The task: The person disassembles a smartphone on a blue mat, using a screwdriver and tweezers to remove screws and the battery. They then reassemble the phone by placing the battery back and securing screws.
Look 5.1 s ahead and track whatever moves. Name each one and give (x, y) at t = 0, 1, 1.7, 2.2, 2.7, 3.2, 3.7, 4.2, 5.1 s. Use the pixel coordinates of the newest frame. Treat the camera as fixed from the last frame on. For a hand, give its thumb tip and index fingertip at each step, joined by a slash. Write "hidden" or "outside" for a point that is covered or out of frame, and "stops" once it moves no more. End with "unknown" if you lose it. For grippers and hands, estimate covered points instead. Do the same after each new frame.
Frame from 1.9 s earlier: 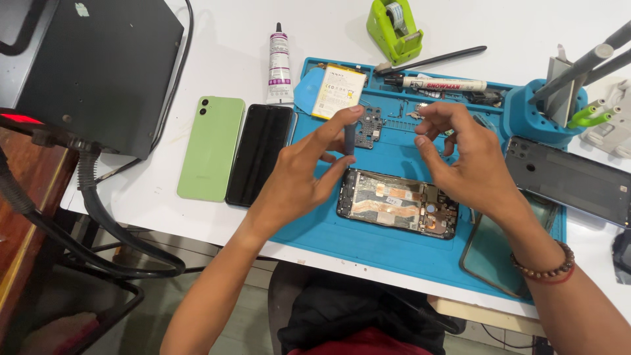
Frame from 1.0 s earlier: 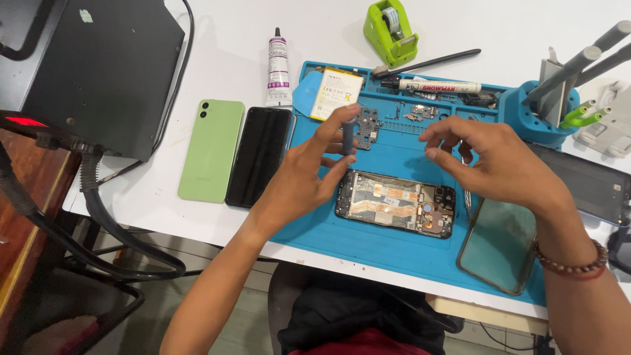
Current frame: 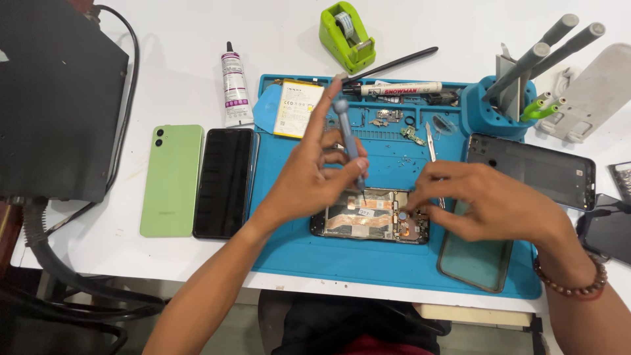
blue-grey precision screwdriver: (350, 146) (384, 185) (381, 182) (373, 183) (287, 122) (271, 90) (293, 164) (319, 254) (317, 250)
white and yellow phone battery: (299, 109) (299, 109) (299, 109) (299, 109) (299, 109) (296, 105) (344, 197) (349, 214) (340, 210)
left hand: (358, 166)/(328, 88) (392, 221)/(376, 194) (388, 220)/(376, 197) (382, 217)/(370, 197) (304, 145)/(285, 137) (305, 112)/(276, 100) (331, 181)/(294, 177) (336, 240)/(327, 239) (328, 236)/(323, 237)
right hand: (426, 214)/(408, 210) (409, 227)/(404, 208) (407, 227)/(402, 206) (404, 253)/(398, 190) (393, 253)/(384, 191) (393, 251)/(381, 188) (394, 222)/(394, 181) (380, 207)/(372, 188) (388, 248)/(371, 173)

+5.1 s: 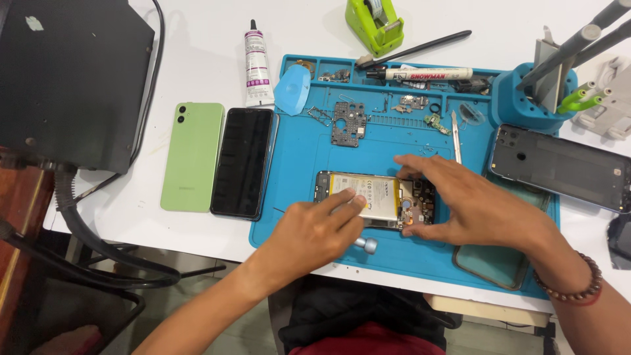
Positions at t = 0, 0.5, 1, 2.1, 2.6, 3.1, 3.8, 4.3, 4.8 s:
blue-grey precision screwdriver: (337, 235) (344, 208) (353, 207) (390, 185) (387, 181) (351, 101) (343, 105) (407, 189) (405, 190)
black motherboard cover plate: (348, 124) (348, 124) (348, 124) (348, 124) (348, 124) (348, 124) (354, 126) (422, 205) (421, 204)
left hand: (349, 221)/(345, 222) (350, 209)/(358, 195) (346, 211)/(346, 207) (399, 215)/(380, 203) (406, 213)/(382, 198) (355, 102)/(363, 106) (353, 144)/(342, 114) (411, 237)/(407, 191) (414, 235)/(419, 179)
right hand: (411, 239)/(398, 160) (394, 254)/(375, 222) (401, 258)/(386, 241) (421, 229)/(413, 175) (420, 228)/(406, 196) (427, 185)/(425, 173) (441, 192)/(431, 180) (444, 183)/(442, 170) (445, 225)/(441, 173)

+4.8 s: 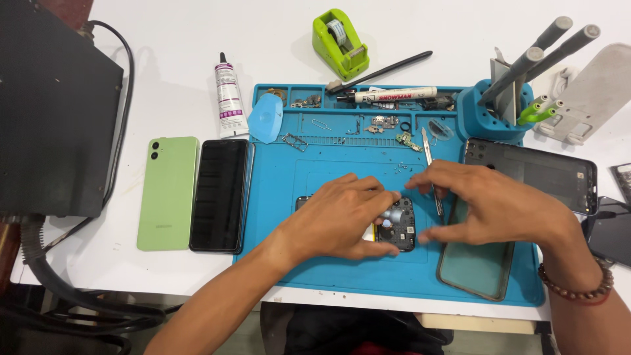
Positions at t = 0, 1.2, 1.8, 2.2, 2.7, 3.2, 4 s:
blue-grey precision screwdriver: (380, 212) (374, 172) (389, 189) (389, 187) (366, 161) (349, 120) (359, 130)
left hand: (392, 257)/(393, 200) (377, 205)/(369, 185) (379, 243)/(378, 194) (379, 246)/(375, 194) (389, 178)/(358, 172) (355, 120)/(349, 83) (368, 136)/(333, 85)
right hand: (422, 243)/(415, 190) (384, 255)/(400, 212) (397, 250)/(396, 208) (405, 232)/(399, 206) (415, 183)/(408, 172) (403, 175)/(410, 162) (406, 179)/(406, 142)

